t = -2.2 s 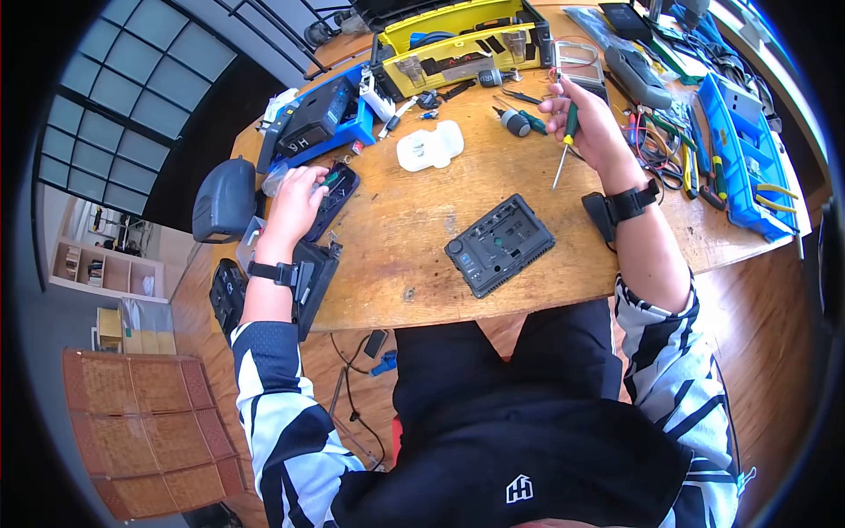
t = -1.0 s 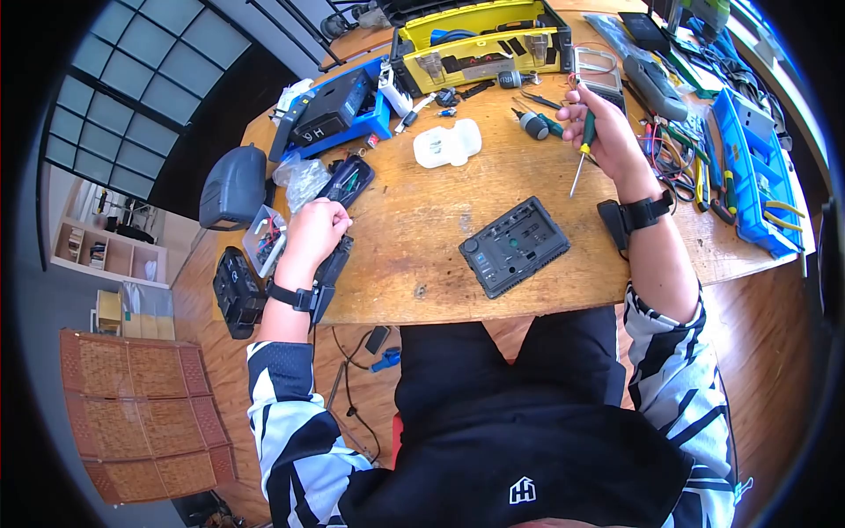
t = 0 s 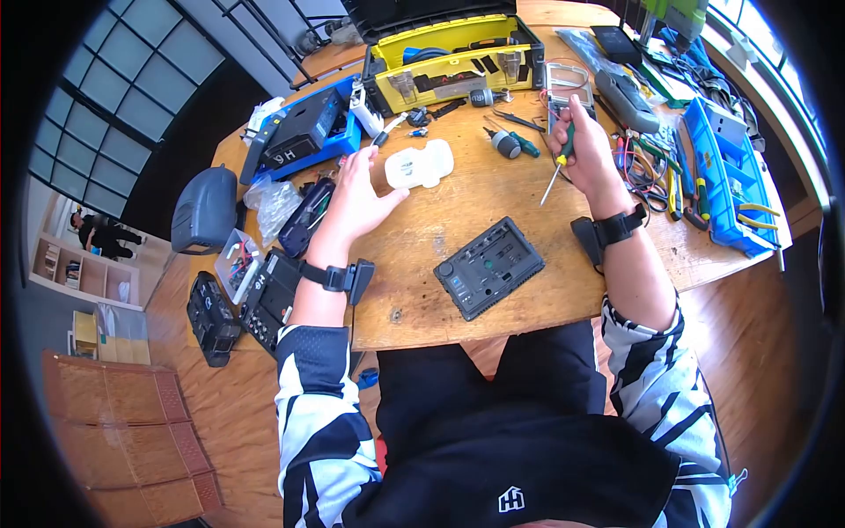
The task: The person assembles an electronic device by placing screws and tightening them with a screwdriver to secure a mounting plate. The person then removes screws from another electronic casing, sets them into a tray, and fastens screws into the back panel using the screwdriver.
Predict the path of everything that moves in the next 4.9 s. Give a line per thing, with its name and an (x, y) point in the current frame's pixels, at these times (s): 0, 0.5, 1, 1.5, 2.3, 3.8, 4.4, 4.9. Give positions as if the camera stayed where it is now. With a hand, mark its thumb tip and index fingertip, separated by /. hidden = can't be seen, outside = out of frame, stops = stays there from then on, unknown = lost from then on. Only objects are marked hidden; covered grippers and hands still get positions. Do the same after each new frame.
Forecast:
green and yellow screwdriver: (562, 157) (527, 135) (452, 131) (445, 141) (444, 147) (490, 195) (494, 189) (498, 172)
black device with mounting plate: (488, 268) (488, 268) (488, 268) (488, 268) (488, 268) (487, 267) (482, 254) (461, 238)
small metal screw: hidden hidden hidden hidden hidden (472, 269) (471, 262) (471, 244)
left hand: (401, 193)/(374, 150) (414, 192)/(390, 150) (413, 191)/(394, 148) (419, 193)/(402, 149) (420, 195)/(403, 150) (459, 311)/(477, 224) (452, 291)/(476, 216) (420, 266)/(449, 205)
right hand: (573, 95)/(559, 114) (551, 109)/(544, 105) (461, 110)/(458, 98) (447, 129)/(448, 115) (446, 137)/(445, 120) (478, 154)/(478, 160) (486, 141)/(482, 146) (496, 126)/(489, 136)

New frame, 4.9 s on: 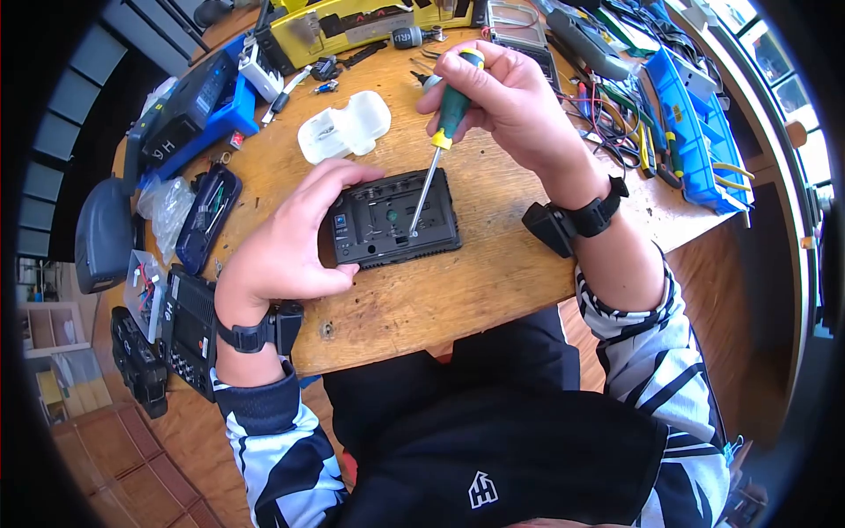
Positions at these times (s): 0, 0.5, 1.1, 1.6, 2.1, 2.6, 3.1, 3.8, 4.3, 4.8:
green and yellow screwdriver: (445, 127) (449, 121) (423, 153) (426, 156) (423, 157) (429, 138) (427, 116) (435, 179) (432, 198) (433, 226)
black device with mounting plate: (393, 219) (351, 234) (350, 234) (355, 232) (354, 231) (347, 229) (355, 233) stops
small metal screw: (413, 234) (418, 223) (404, 243) (410, 248) (409, 245) (396, 234) (372, 201) (365, 180) hidden hidden
left hand: (345, 268)/(374, 179) (290, 234)/(361, 188) (293, 224)/(360, 189) (295, 222)/(356, 190) (300, 222)/(357, 189) (322, 233)/(350, 178) (376, 216)/(370, 188) (357, 179)/(355, 148) (324, 155)/(338, 142) (332, 156)/(340, 146)
right hand: (443, 58)/(428, 76) (439, 59)/(435, 76) (399, 106)/(406, 112) (401, 106)/(410, 114) (400, 106)/(409, 115) (427, 75)/(416, 90) (441, 57)/(428, 67) (389, 191)/(375, 172) (404, 209)/(394, 196) (417, 247)/(416, 239)

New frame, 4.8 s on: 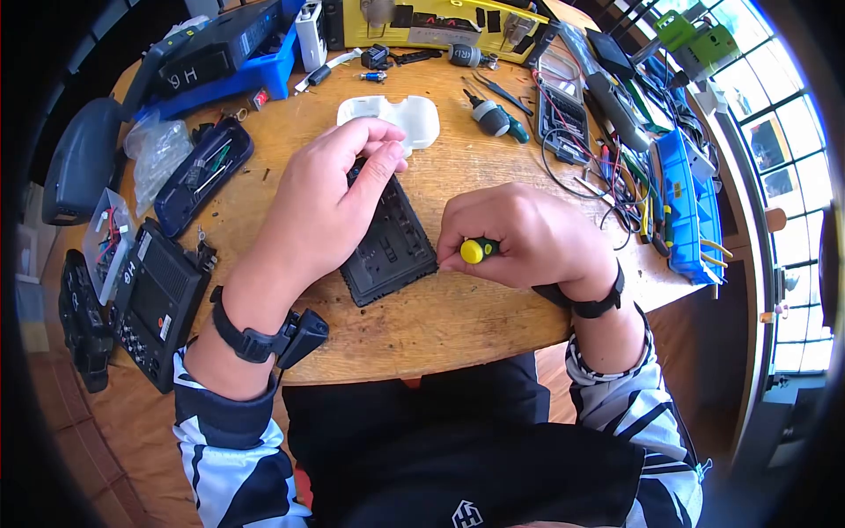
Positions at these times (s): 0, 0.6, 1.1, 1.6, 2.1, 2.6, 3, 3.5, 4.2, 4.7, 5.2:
green and yellow screwdriver: (477, 249) (471, 248) (493, 217) (523, 181) (531, 202) (528, 212) (526, 213) (525, 217) (516, 211) (511, 214) (509, 213)
black device with mounting plate: (379, 235) (379, 235) (379, 235) (389, 248) (374, 230) stops
left hand: (395, 147)/(397, 140) (399, 151)/(398, 139) (399, 155)/(398, 143) (438, 239)/(450, 204) (450, 268)/(433, 245) (446, 261)/(426, 246) (444, 257)/(427, 244) (442, 256)/(430, 239) (446, 260)/(448, 236) (446, 261)/(453, 243) (446, 259)/(451, 246)
right hand: (454, 267)/(456, 258) (446, 274)/(452, 253) (467, 257)/(466, 231) (552, 170)/(511, 140) (524, 230)/(494, 180) (512, 249)/(488, 201) (511, 258)/(484, 194) (508, 267)/(482, 203) (498, 277)/(486, 185) (507, 273)/(492, 169) (501, 262)/(484, 167)

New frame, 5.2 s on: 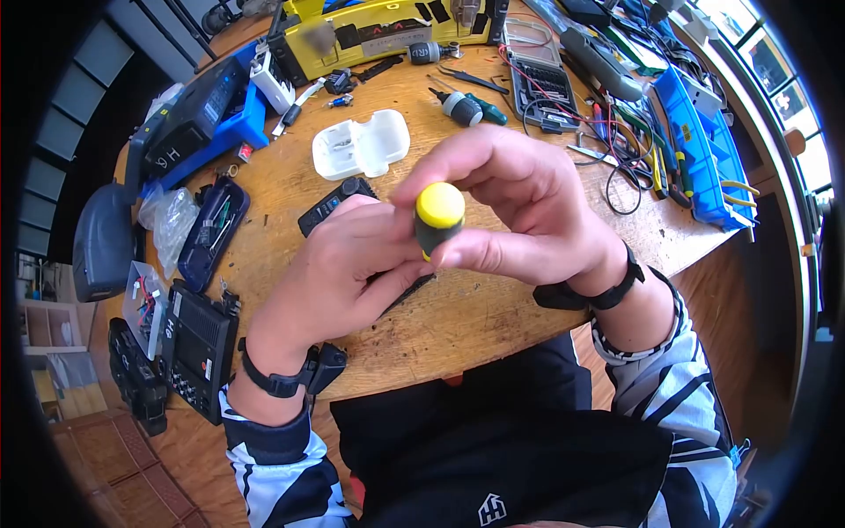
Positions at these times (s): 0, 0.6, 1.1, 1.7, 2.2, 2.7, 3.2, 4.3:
green and yellow screwdriver: (437, 227) (453, 236) (439, 231) (444, 243) (444, 242) (432, 246) (427, 250) (432, 263)
black device with mounting plate: (368, 248) (370, 250) (365, 251) (362, 249) (359, 252) (360, 252) (359, 254) (353, 257)
left hand: (424, 270)/(425, 258) (425, 275)/(433, 259) (425, 274)/(432, 254) (421, 275)/(429, 266) (422, 277)/(431, 266) (421, 278)/(427, 267) (425, 272)/(433, 272) (427, 279)/(431, 275)
right hand: (441, 277)/(400, 189) (449, 282)/(416, 197) (446, 299)/(417, 212) (446, 308)/(424, 221) (448, 304)/(421, 212) (443, 291)/(398, 208) (444, 278)/(418, 191) (449, 304)/(476, 220)

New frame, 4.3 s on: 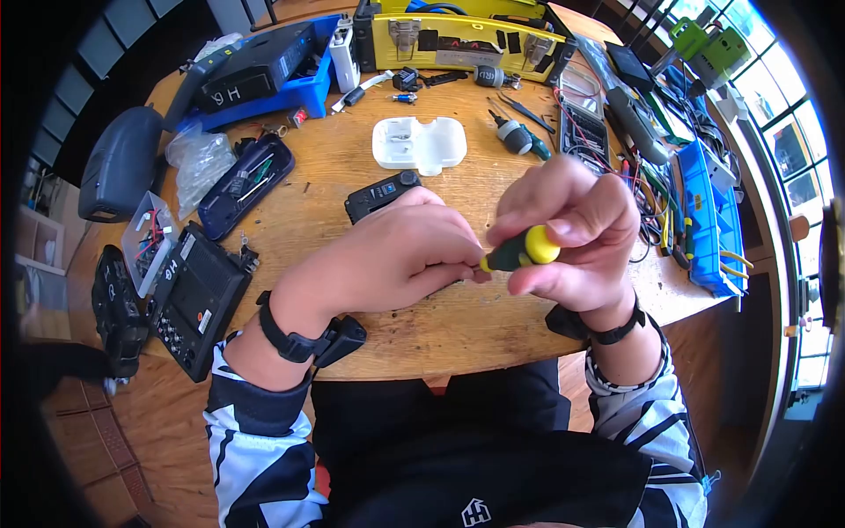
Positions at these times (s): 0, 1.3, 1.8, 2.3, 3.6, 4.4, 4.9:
green and yellow screwdriver: (510, 253) (505, 257) (510, 258) (512, 253) (499, 253) (507, 229) (502, 241)
right hand: (515, 291)/(553, 226) (516, 313)/(536, 227) (509, 302)/(533, 233) (506, 285)/(496, 231) (505, 275)/(476, 229) (537, 220)/(499, 169) (496, 271)/(512, 209)

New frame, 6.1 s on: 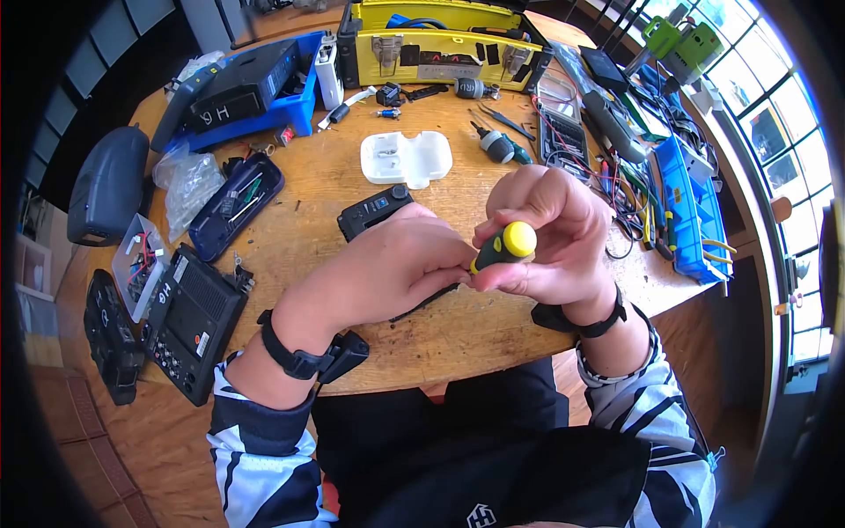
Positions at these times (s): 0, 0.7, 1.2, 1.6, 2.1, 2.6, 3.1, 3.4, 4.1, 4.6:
green and yellow screwdriver: (496, 251) (495, 246) (500, 242) (506, 241) (504, 140) (448, 139) (436, 147) (436, 146) (502, 138) (513, 148)
black device with mounting plate: (399, 253) (399, 253) (399, 253) (399, 253) (404, 253) (404, 253) (404, 253) (404, 253) (407, 256) (405, 288)
left hand: (463, 280)/(466, 272) (467, 274)/(477, 270) (462, 278)/(468, 271) (458, 281)/(469, 272) (350, 157)/(354, 136) (358, 167)/(357, 164) (371, 173)/(364, 179) (374, 174)/(365, 182) (388, 180)/(389, 176) (416, 200)/(415, 187)
right hand: (478, 296)/(505, 223) (517, 259)/(486, 205) (475, 283)/(506, 216) (474, 280)/(509, 216) (546, 123)/(522, 109) (462, 143)/(460, 116) (434, 163)/(436, 129) (434, 163)/(438, 130) (543, 120)/(521, 102) (553, 124)/(526, 108)

